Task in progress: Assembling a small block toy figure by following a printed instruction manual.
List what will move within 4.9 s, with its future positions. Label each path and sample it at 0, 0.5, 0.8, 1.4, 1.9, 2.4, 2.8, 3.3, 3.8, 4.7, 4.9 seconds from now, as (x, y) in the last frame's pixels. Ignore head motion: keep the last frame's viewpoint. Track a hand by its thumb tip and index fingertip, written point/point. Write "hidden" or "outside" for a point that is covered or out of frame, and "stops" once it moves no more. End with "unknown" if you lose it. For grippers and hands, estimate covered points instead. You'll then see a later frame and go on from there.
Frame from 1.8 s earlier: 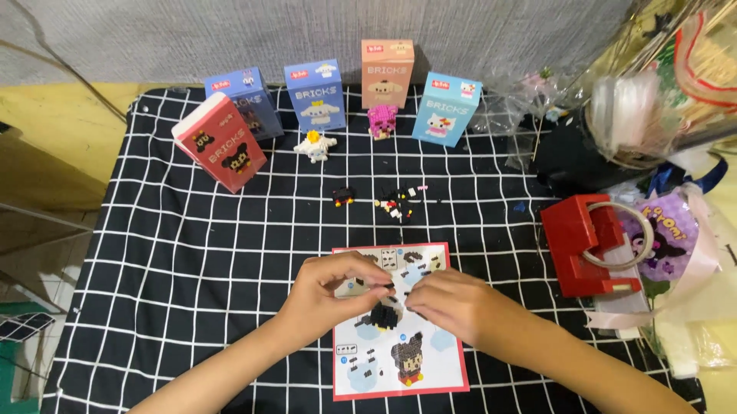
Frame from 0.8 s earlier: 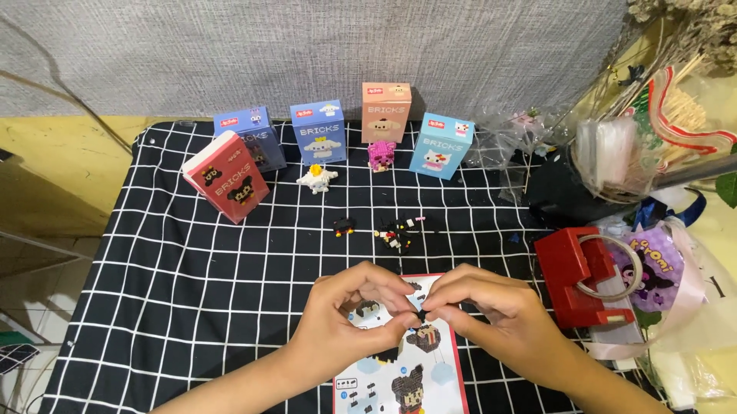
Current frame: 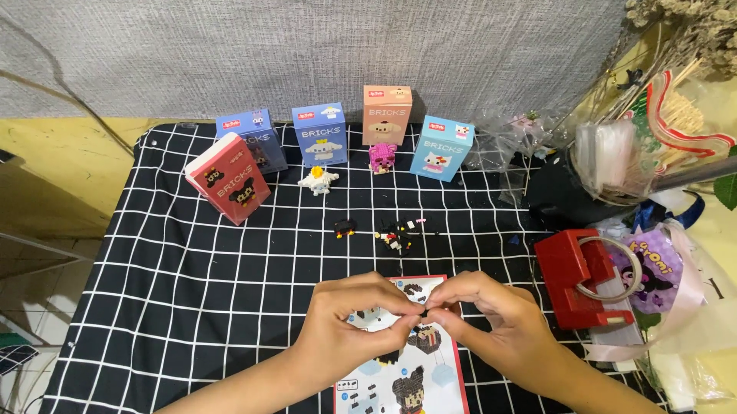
black and cream block figure head: (388, 358) (388, 358) (388, 358) (388, 358) (388, 358) (388, 358) (388, 358) (388, 358) (388, 358) (413, 328) (436, 292)
small black brick piece: (421, 313) (421, 314) (423, 322) (421, 315) (422, 313) (422, 313) (420, 317) (417, 315) (398, 313) (370, 309) (372, 281)
left hand: (419, 320)/(422, 311) (421, 328)/(421, 311) (419, 335)/(425, 320) (415, 325)/(422, 309) (410, 326)/(421, 310) (413, 325)/(423, 311) (421, 334)/(423, 306) (414, 322)/(418, 307) (409, 318)/(406, 309) (358, 319)/(371, 306) (361, 289)/(373, 273)
right hand: (440, 317)/(431, 300) (435, 315)/(428, 299) (434, 319)/(429, 302) (432, 313)/(429, 301) (432, 314)/(433, 301) (431, 310)/(429, 300) (428, 318)/(430, 299) (422, 315)/(421, 297) (410, 323)/(405, 303) (412, 346)/(400, 321) (442, 317)/(433, 279)

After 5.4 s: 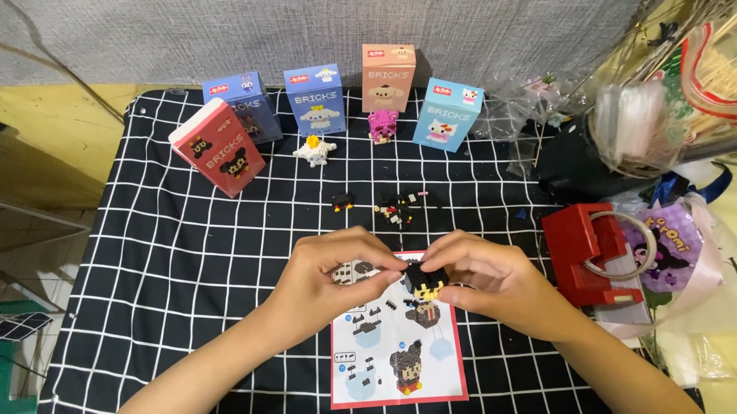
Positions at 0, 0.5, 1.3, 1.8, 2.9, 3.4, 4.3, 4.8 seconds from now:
black and cream block figure head: (425, 282) (421, 288) (413, 295) (416, 292) (423, 306) (420, 303) (481, 273) (476, 267)
small black brick piece: (403, 271) (402, 283) (397, 295) (394, 289) hidden hidden (368, 261) (370, 264)
left hand: (396, 278)/(406, 267) (400, 295)/(407, 278) (393, 307)/(402, 291) (395, 298)/(400, 286) (386, 315)/(400, 312) (387, 314)/(400, 308) (357, 268)/(357, 268) (359, 271)/(362, 271)
right hand: (441, 294)/(424, 269) (438, 294)/(421, 276) (434, 299)/(413, 282) (435, 303)/(412, 280) (434, 337)/(426, 303) (431, 331)/(423, 295) (504, 305)/(492, 259) (493, 302)/(490, 260)

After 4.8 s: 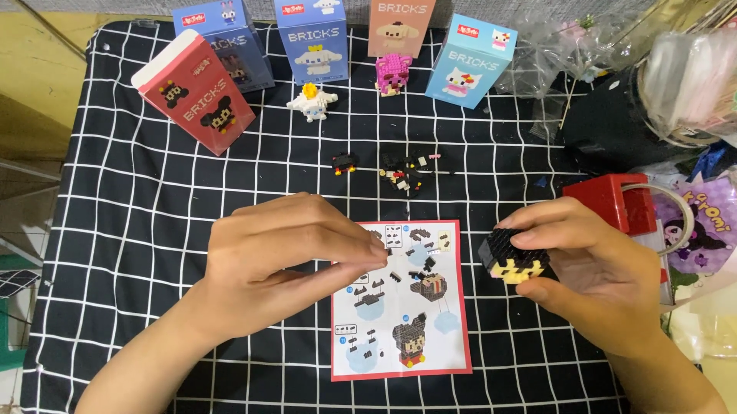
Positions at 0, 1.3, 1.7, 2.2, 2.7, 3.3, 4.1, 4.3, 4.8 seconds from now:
black and cream block figure head: (512, 254) (447, 281) (447, 282) (447, 283) (446, 283) (448, 280) (446, 277) (445, 272) (436, 278)
small black brick piece: (388, 252) (426, 285) hidden hidden hidden hidden hidden hidden hidden
left hand: (374, 260)/(378, 260) (408, 291)/(424, 287) (408, 299)/(425, 292) (408, 299)/(424, 295) (417, 302)/(423, 285) (419, 299)/(426, 279) (419, 300)/(426, 275) (428, 303)/(434, 258) (420, 300)/(424, 271)
right hand: (521, 289)/(522, 242) (457, 311)/(453, 261) (459, 311)/(452, 263) (458, 314)/(451, 266) (456, 312)/(449, 263) (458, 306)/(452, 257) (453, 299)/(442, 250) (454, 296)/(446, 246) (445, 296)/(437, 253)

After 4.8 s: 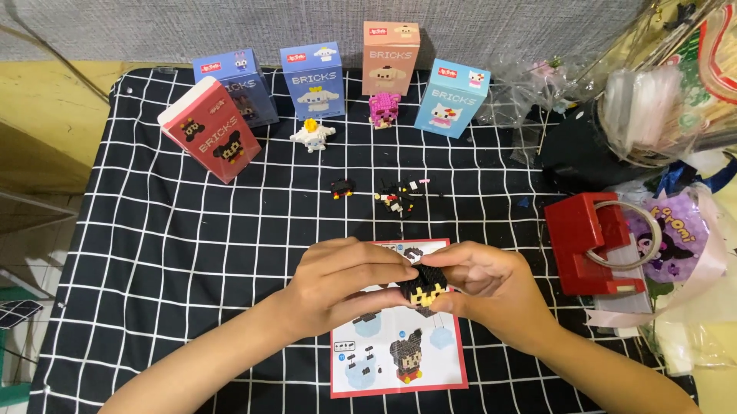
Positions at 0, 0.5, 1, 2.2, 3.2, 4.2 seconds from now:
black and cream block figure head: (424, 285) (421, 276) (379, 247) (364, 271) (385, 309) (384, 311)
small black ear piece: hidden hidden (424, 278) (422, 276) (399, 294) (398, 295)
left hand: (408, 303)/(411, 275) (411, 295)/(412, 256) (370, 259)/(367, 237) (355, 286)/(354, 268) (368, 319)/(376, 305) (368, 323)/(374, 307)
right hand: (433, 304)/(425, 264) (430, 295)/(421, 259) (446, 287)/(433, 279) (432, 280)/(435, 284) (410, 311)/(400, 302) (415, 317)/(398, 306)

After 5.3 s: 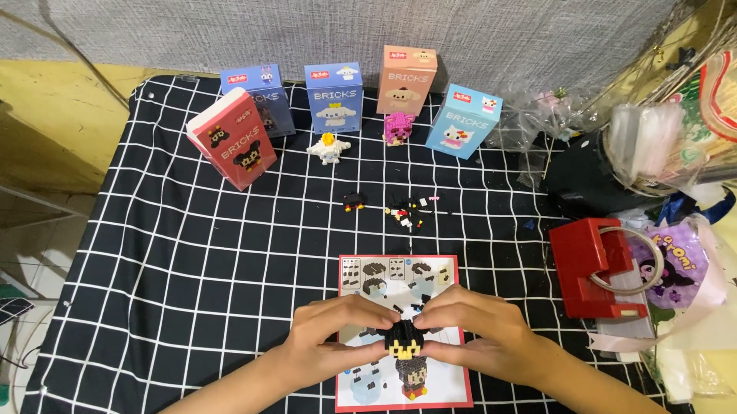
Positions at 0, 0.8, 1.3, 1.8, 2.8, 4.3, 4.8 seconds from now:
black and cream block figure head: (403, 338) (404, 340) (404, 336) (402, 309) (393, 294) (361, 287) (363, 282)
left hand: (394, 349)/(388, 325) (395, 350)/(389, 328) (395, 346)/(391, 324) (392, 332)/(393, 293) (387, 314)/(387, 280) (358, 308)/(363, 284) (365, 319)/(372, 270)
right hand: (418, 351)/(417, 324) (420, 348)/(417, 326) (418, 343)/(418, 323) (412, 335)/(414, 287) (411, 301)/(401, 277) (431, 335)/(415, 320) (425, 349)/(410, 343)

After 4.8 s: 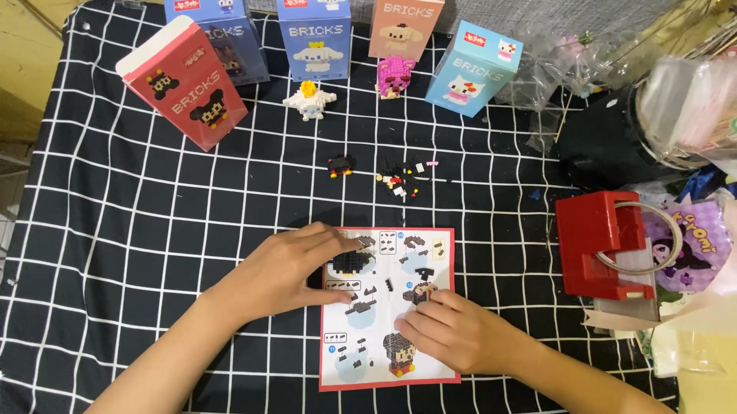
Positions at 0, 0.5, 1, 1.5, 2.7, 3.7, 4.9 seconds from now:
short narrow black brick: (388, 284) (388, 284) (388, 284) (388, 284) (388, 284) (388, 284) (407, 293)
left hand: (352, 303)/(360, 249) (349, 276)/(357, 241) (351, 277)/(357, 245) (353, 279)/(360, 244) (349, 273)/(351, 258) (352, 277)/(357, 247) (354, 278)/(370, 245)
right hand: (416, 330)/(400, 323) (417, 348)/(404, 327) (427, 330)/(404, 323) (418, 322)/(404, 317) (429, 287)/(421, 277) (425, 292)/(420, 260) (416, 312)/(401, 304)

